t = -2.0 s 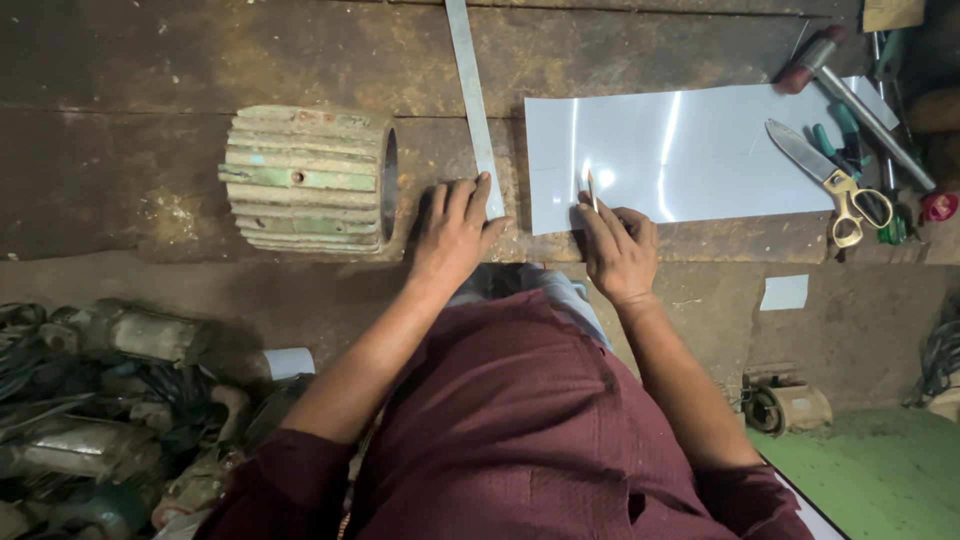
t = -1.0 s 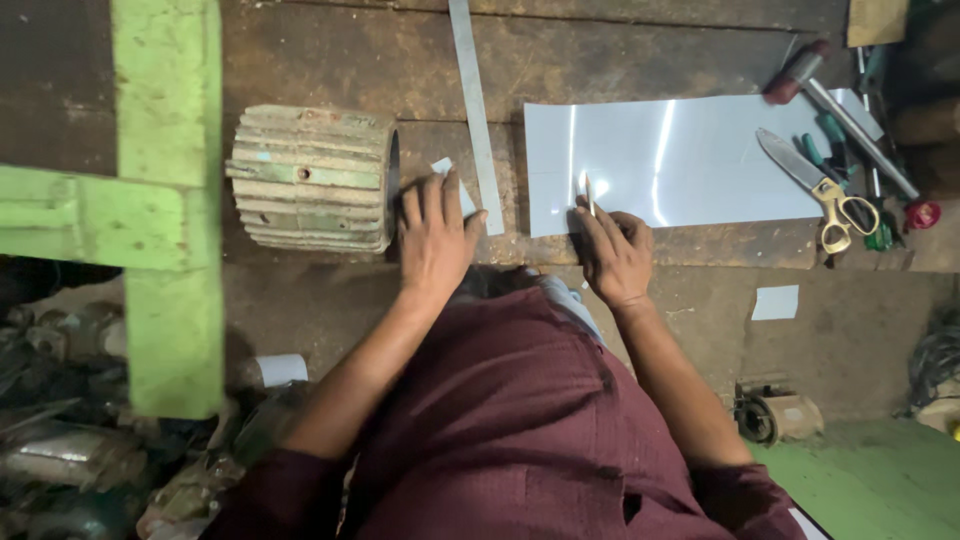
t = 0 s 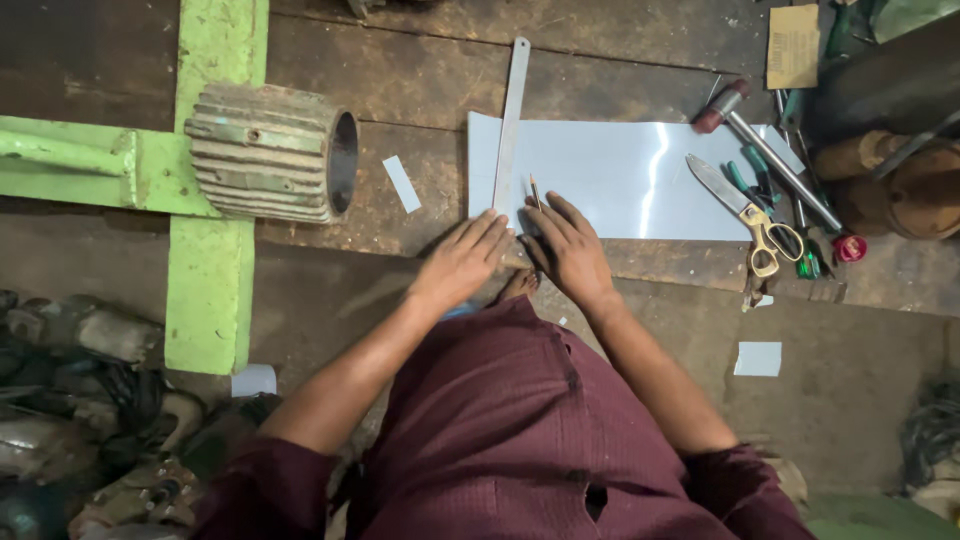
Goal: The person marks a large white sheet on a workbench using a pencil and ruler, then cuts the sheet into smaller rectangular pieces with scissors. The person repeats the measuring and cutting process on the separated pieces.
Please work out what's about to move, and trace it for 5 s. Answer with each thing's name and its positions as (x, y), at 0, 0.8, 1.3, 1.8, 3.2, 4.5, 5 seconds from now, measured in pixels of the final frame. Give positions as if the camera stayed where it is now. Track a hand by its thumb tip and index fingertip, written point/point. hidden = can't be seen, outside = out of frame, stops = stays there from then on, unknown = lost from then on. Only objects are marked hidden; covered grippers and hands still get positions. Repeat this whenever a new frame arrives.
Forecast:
steel ruler: (507, 144) (507, 123) (529, 148) (559, 108) (509, 172) stops
pencil: (535, 197) (517, 153) (542, 178) (570, 145) (519, 205) stops
left hand: (498, 264)/(511, 226) (478, 174)/(482, 125) (506, 206)/(499, 151) (520, 198)/(511, 148) (507, 193)/(508, 139) stops
right hand: (527, 239)/(530, 207) (491, 203)/(505, 167) (529, 220)/(534, 191) (554, 192)/(559, 161) (501, 250)/(514, 224) stops

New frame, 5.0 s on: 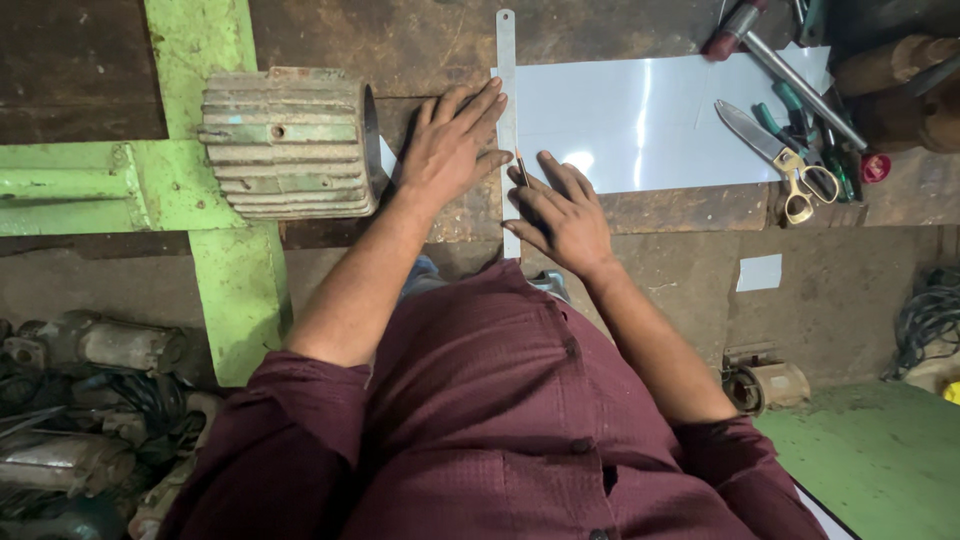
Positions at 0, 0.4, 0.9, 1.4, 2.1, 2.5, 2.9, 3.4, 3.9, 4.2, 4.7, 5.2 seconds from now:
steel ruler: (509, 133) (508, 133) (508, 134) (510, 130) (510, 130) (509, 134) (531, 135) stops
pencil: (523, 174) (523, 173) (530, 171) (538, 148) (529, 96) (559, 253) (556, 166) (556, 164) (559, 165) (558, 165) (559, 165) (568, 168)
left hand: (508, 161)/(500, 95) (508, 167)/(500, 95) (509, 167)/(501, 94) (508, 165)/(502, 92) (508, 167)/(503, 94) (508, 167)/(501, 95) (530, 164)/(524, 94) stops
right hand: (508, 225)/(520, 195) (507, 225)/(520, 196) (516, 218)/(528, 187) (546, 156)/(538, 135) (533, 119)/(532, 91) (553, 243)/(547, 219) (540, 213)/(549, 174) (533, 217)/(547, 174) (532, 217)/(547, 172) (530, 217)/(547, 173) (531, 217)/(548, 172) (562, 196)/(565, 158)

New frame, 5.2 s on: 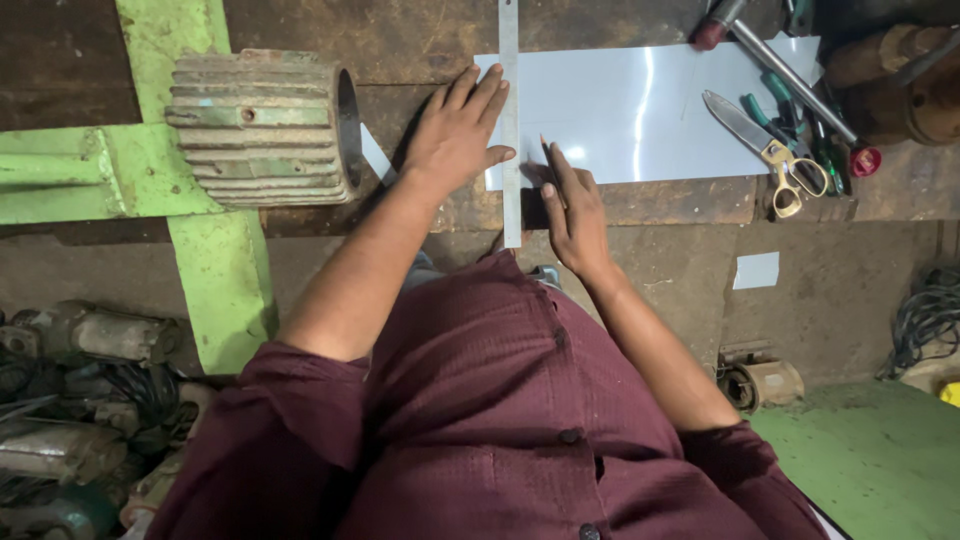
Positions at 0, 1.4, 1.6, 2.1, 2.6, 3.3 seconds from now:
steel ruler: (510, 120) (529, 127) stops
pencil: (549, 158) (556, 160) (557, 160) (557, 158) (556, 158) (565, 182)
left hand: (511, 155)/(501, 81) (528, 157)/(521, 85) stops
right hand: (543, 186)/(546, 148) (529, 214)/(554, 159) (530, 214)/(555, 159) (530, 214)/(553, 159) (530, 214)/(552, 160) (564, 188)/(558, 164)

